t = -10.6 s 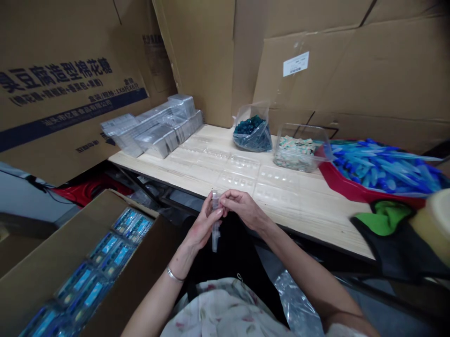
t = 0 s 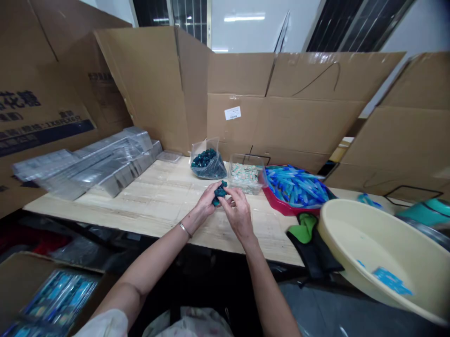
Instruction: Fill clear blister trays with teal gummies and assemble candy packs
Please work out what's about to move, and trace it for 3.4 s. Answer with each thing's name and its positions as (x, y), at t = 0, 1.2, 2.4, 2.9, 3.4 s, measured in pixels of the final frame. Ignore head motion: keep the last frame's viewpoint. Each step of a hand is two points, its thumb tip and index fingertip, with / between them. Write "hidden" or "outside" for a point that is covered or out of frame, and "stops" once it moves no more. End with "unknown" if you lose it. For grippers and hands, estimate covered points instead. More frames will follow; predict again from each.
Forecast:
handful of teal gummies: (220, 193) (208, 205) stops
left hand: (220, 182)/(220, 184) (206, 194)/(207, 199) (210, 197)/(213, 197) (214, 195)/(217, 195) (216, 198)/(216, 199)
right hand: (223, 197)/(223, 188) (216, 207)/(219, 205) (216, 197)/(221, 192) (217, 192)/(220, 188) (217, 194)/(222, 192)

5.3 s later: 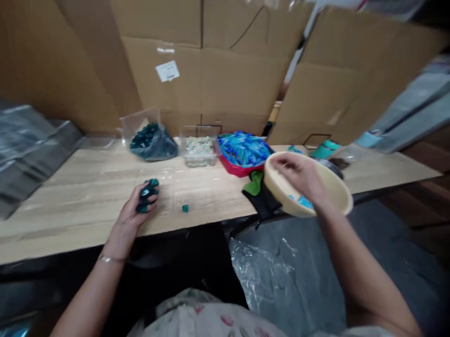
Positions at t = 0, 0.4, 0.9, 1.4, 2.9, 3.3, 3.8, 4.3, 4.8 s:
handful of teal gummies: hidden (139, 193) (130, 193) (43, 190) outside stops
teal gummy: (185, 208) (184, 209) (182, 193) (132, 170) (102, 163) (99, 156) (92, 156) (96, 159) (105, 155)
right hand: (272, 166)/(270, 165) (184, 212)/(176, 208) (175, 194)/(176, 190) (115, 174)/(121, 168) (92, 164)/(90, 165) (84, 156)/(85, 153) (77, 157)/(76, 153) (77, 158)/(78, 157) (93, 159)/(87, 156)

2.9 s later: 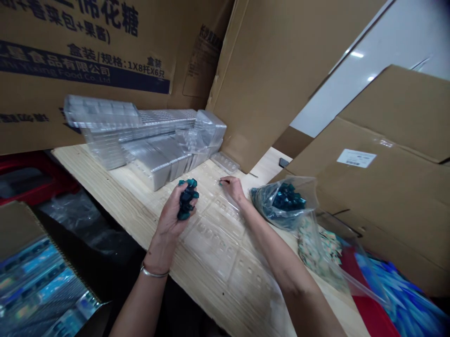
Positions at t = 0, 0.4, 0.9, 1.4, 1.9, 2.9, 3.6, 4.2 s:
right hand: (222, 183)/(219, 182) (227, 177)/(228, 174) (228, 178)/(229, 173) (226, 178)/(224, 176) (228, 182)/(225, 175) (225, 185)/(219, 182) (220, 184)/(216, 184) (219, 186)/(215, 189)

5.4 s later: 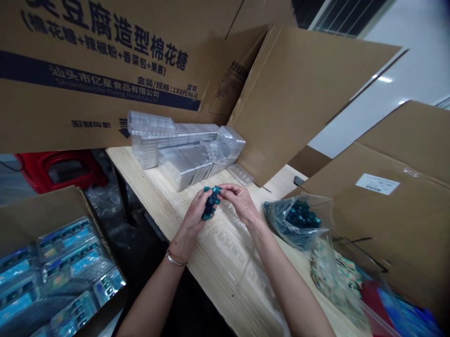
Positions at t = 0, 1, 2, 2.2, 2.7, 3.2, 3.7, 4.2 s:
teal gummy: hidden hidden (219, 193) (219, 194) (225, 189) (233, 184) (231, 188) (230, 191)
right hand: (221, 190)/(220, 188) (220, 194)/(220, 186) (222, 195)/(214, 188) (221, 195)/(216, 189) (231, 188)/(227, 184) (231, 185)/(231, 187) unknown

